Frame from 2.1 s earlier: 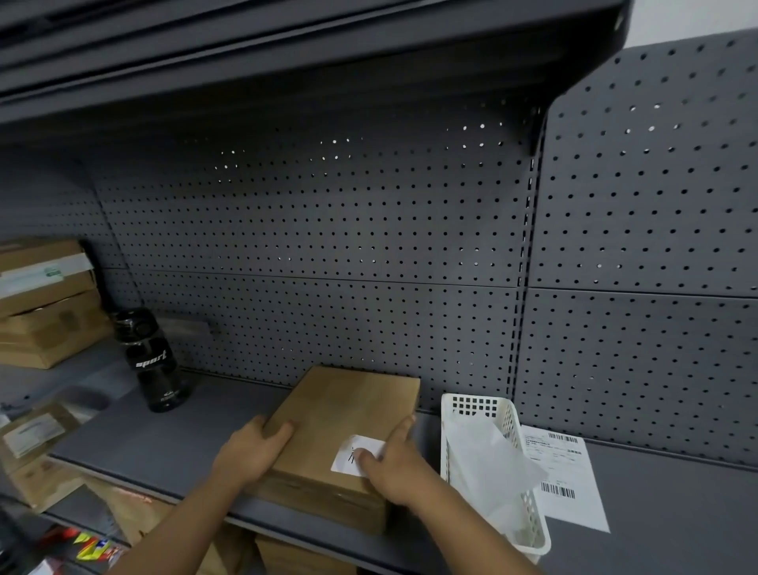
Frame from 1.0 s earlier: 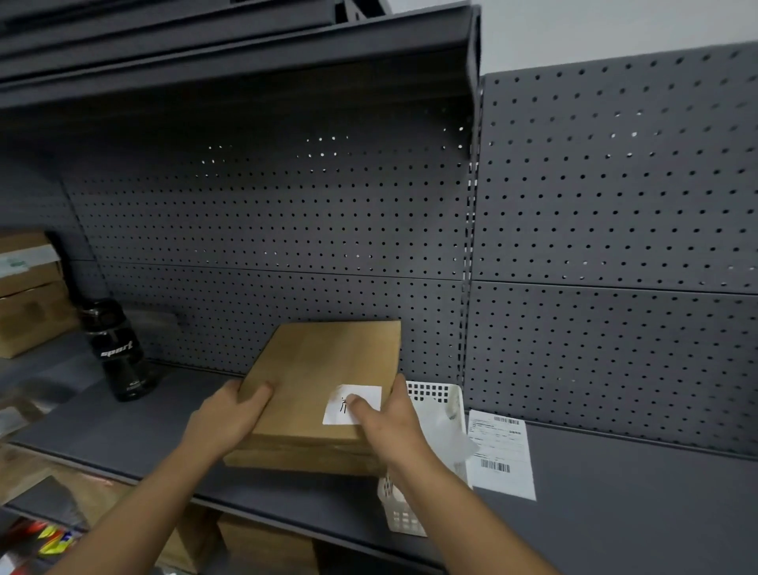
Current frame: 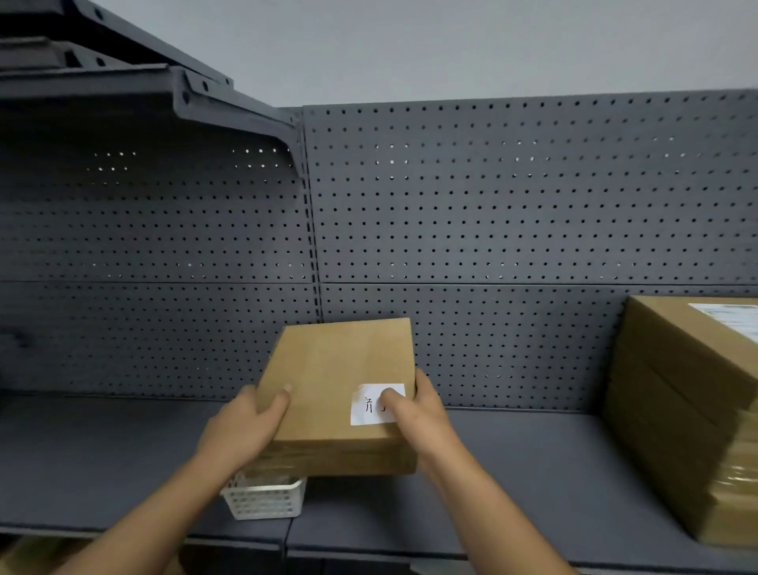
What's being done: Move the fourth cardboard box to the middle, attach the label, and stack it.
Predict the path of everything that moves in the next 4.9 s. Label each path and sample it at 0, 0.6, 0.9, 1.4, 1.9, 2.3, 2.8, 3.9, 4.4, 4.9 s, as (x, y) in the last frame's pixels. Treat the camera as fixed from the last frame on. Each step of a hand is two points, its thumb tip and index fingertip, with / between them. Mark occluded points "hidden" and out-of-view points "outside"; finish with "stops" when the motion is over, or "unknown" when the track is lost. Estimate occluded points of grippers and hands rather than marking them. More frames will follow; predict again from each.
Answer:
small cardboard box with handwritten sticker: (341, 391) (463, 401) (497, 417) (506, 442) stops
white printed shipping label: (353, 432) (353, 432) (353, 432) (353, 432) (353, 432) (353, 432) (354, 432) (475, 386) stops
left hand: (290, 383)/(274, 398) (407, 390)/(387, 397) (450, 406)/(424, 421) (458, 434)/(435, 449) (461, 436)/(433, 450) (402, 428)/(399, 432) (374, 457)/(363, 437) (465, 422)/(471, 386) (482, 419)/(479, 384) (481, 425)/(468, 373)
right hand: (388, 404)/(387, 382) (515, 405)/(506, 393) (551, 419)/(539, 407) (556, 439)/(546, 429) (551, 437)/(548, 433) (537, 432)/(534, 413) (486, 437)/(479, 427) (476, 410)/(466, 396) (494, 411)/(485, 395) (488, 409)/(478, 396)

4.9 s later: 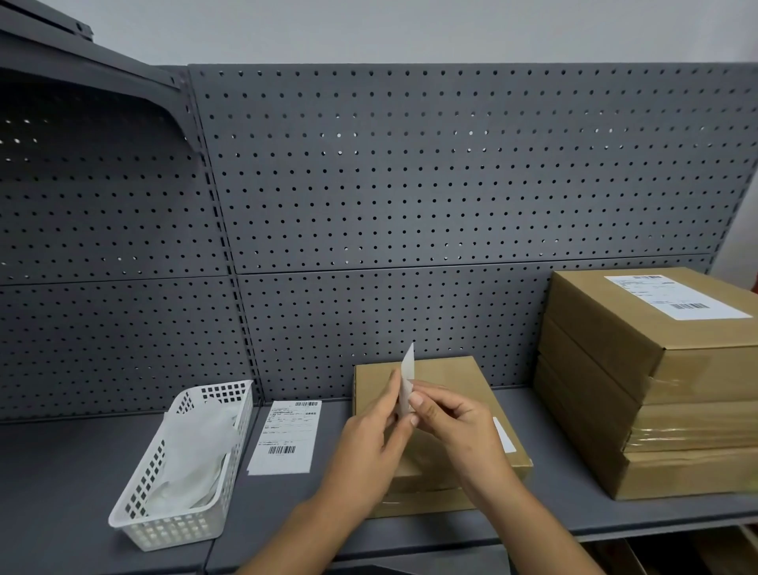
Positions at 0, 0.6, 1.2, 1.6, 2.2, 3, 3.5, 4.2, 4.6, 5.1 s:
white printed shipping label: (407, 378) (407, 375) (411, 372) (415, 369) (409, 371) (410, 397) (390, 388) (389, 388) (363, 389) (281, 375)
translucent label backing paper: hidden hidden hidden hidden hidden (422, 385) (426, 383) (429, 391) (457, 389) (495, 366)
left hand: (410, 416)/(397, 363) (411, 412)/(406, 361) (413, 412)/(410, 363) (412, 412)/(412, 362) (407, 416)/(409, 363) (394, 391)/(406, 372) (359, 380)/(382, 381) (388, 391)/(389, 382) (338, 389)/(344, 387) (255, 385)/(264, 396)
right hand: (417, 399)/(407, 387) (417, 393)/(408, 381) (420, 394)/(413, 383) (419, 395)/(413, 383) (414, 394)/(406, 389) (403, 395)/(398, 395) (445, 391)/(443, 395) (422, 400)/(422, 390) (477, 387)/(477, 381) (495, 373)/(483, 383)

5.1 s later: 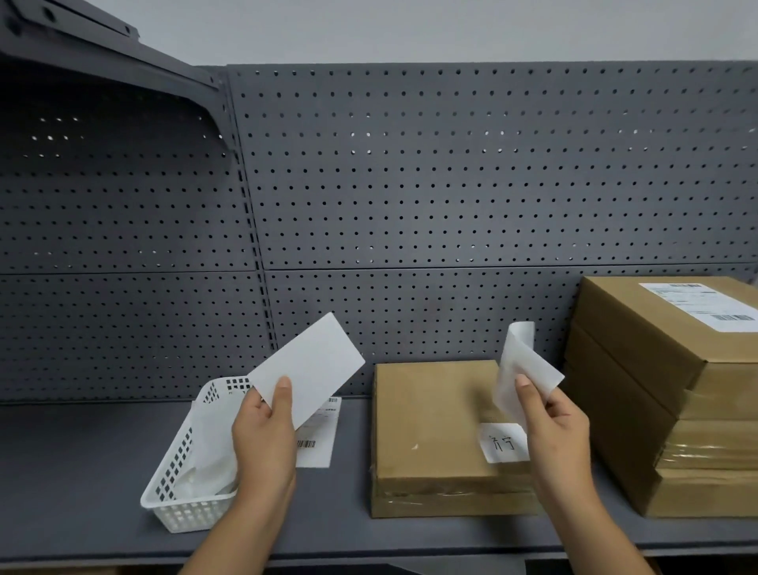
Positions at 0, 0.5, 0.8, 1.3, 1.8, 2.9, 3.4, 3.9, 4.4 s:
white printed shipping label: (307, 370) (167, 398) (88, 422) (29, 438) (19, 437) (295, 379) (414, 391) (442, 387) (449, 385)
translucent label backing paper: (522, 371) (405, 361) (298, 359) (229, 425) (218, 464) (219, 445) stops
left hand: (281, 379)/(290, 389) (137, 415)/(148, 412) (54, 443)/(65, 438) outside/(5, 459) outside (276, 394)/(282, 426) (420, 452)/(410, 396) (414, 405)/(399, 369) (424, 394)/(412, 383)
right hand: (523, 378)/(509, 388) (403, 371)/(390, 376) (281, 391)/(271, 392) (188, 482)/(218, 468) (171, 457)/(221, 454) (396, 384)/(381, 380) (431, 383)/(426, 382) (468, 391)/(464, 384) (468, 392)/(479, 365)

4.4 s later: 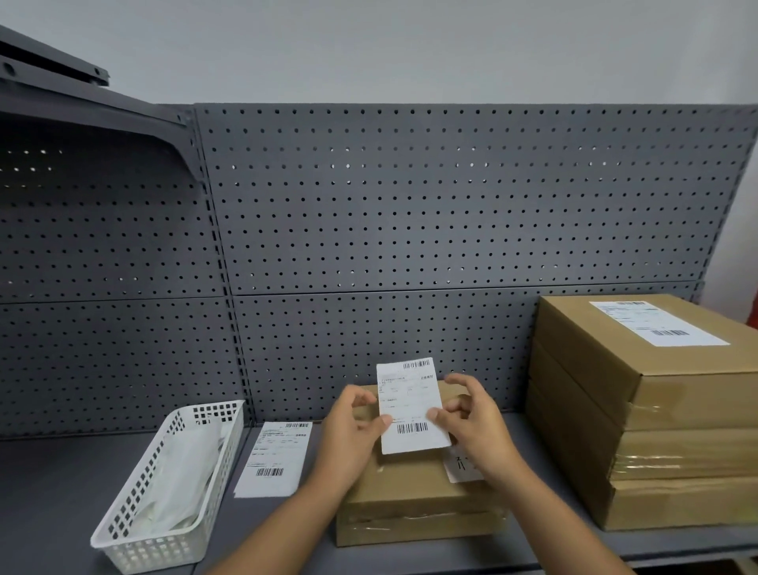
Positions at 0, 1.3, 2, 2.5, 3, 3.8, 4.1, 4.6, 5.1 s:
white printed shipping label: (412, 405) (413, 421) (412, 427) stops
left hand: (387, 416)/(376, 405) (416, 445)/(398, 432) (403, 431)/(395, 416) (396, 428)/(396, 409) (397, 406)/(389, 392) (395, 390)/(371, 389) (383, 386)/(370, 390) (393, 385)/(374, 380) (381, 390)/(379, 393)
right hand: (430, 412)/(441, 385) (406, 437)/(426, 392) (421, 422)/(435, 383) (423, 429)/(430, 380) (412, 406)/(424, 387) (412, 389)/(433, 397) (439, 391)/(440, 393) (430, 382)/(438, 393) (442, 390)/(431, 393)

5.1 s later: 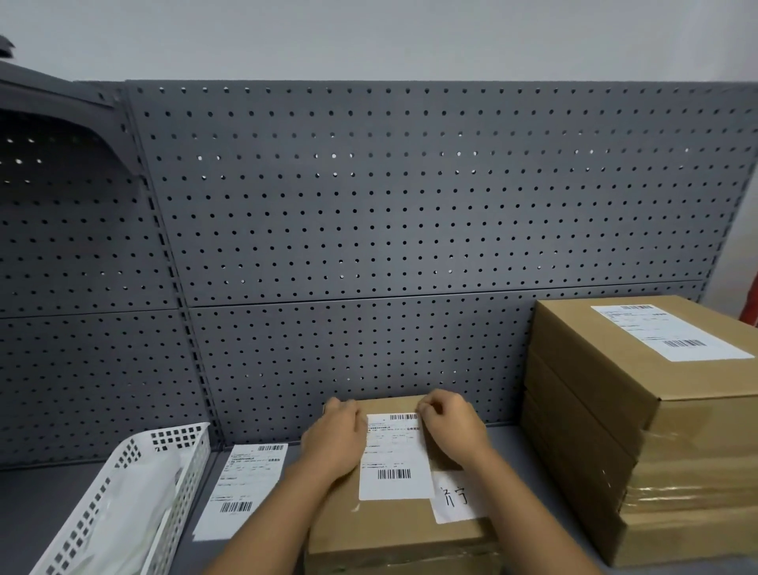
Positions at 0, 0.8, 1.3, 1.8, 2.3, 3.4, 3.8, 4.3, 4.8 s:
small cardboard box with handwritten sticker: (400, 486) (400, 486) (400, 486) (400, 486) (400, 486) (401, 485) (403, 480) (417, 420) (484, 357)
white printed shipping label: (394, 455) (394, 455) (394, 455) (394, 455) (394, 455) (394, 455) (396, 449) (406, 385) (466, 318)
left hand: (361, 410)/(360, 411) (385, 447)/(389, 415) (389, 473)/(398, 453) (379, 500)/(391, 470) (375, 505)/(385, 473) (359, 511)/(337, 468) (357, 510)/(349, 472) (360, 439)/(355, 413) (424, 370)/(414, 346)
right hand: (429, 407)/(418, 411) (403, 454)/(395, 447) (408, 478)/(389, 461) (424, 495)/(396, 479) (424, 494)/(408, 480) (455, 491)/(457, 484) (462, 483)/(461, 477) (493, 417)/(483, 410) (578, 336)/(570, 336)

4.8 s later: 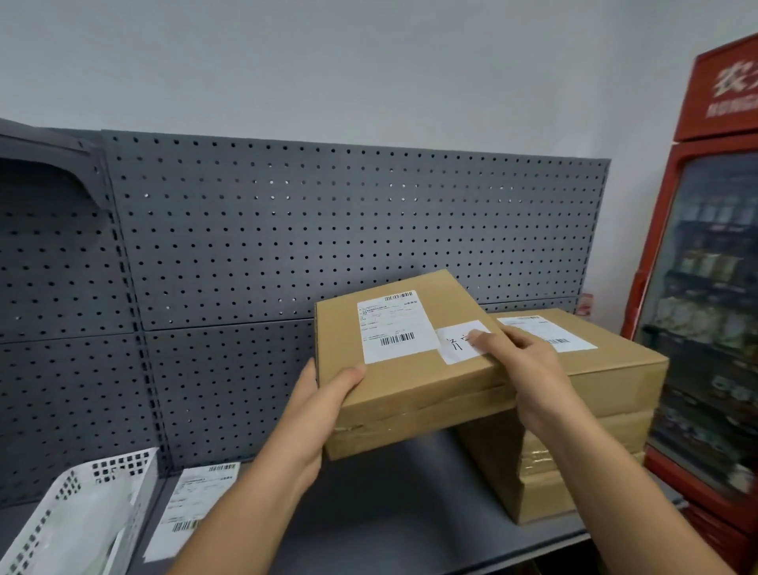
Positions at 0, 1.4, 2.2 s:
small cardboard box with handwritten sticker: (411, 356) (571, 313) (572, 313)
white printed shipping label: (397, 326) (561, 289) (562, 288)
left hand: (364, 366)/(357, 349) (553, 301)/(507, 302) (545, 296)/(489, 297)
right hand: (473, 334)/(468, 334) (647, 290)/(640, 299) (656, 285)/(642, 299)

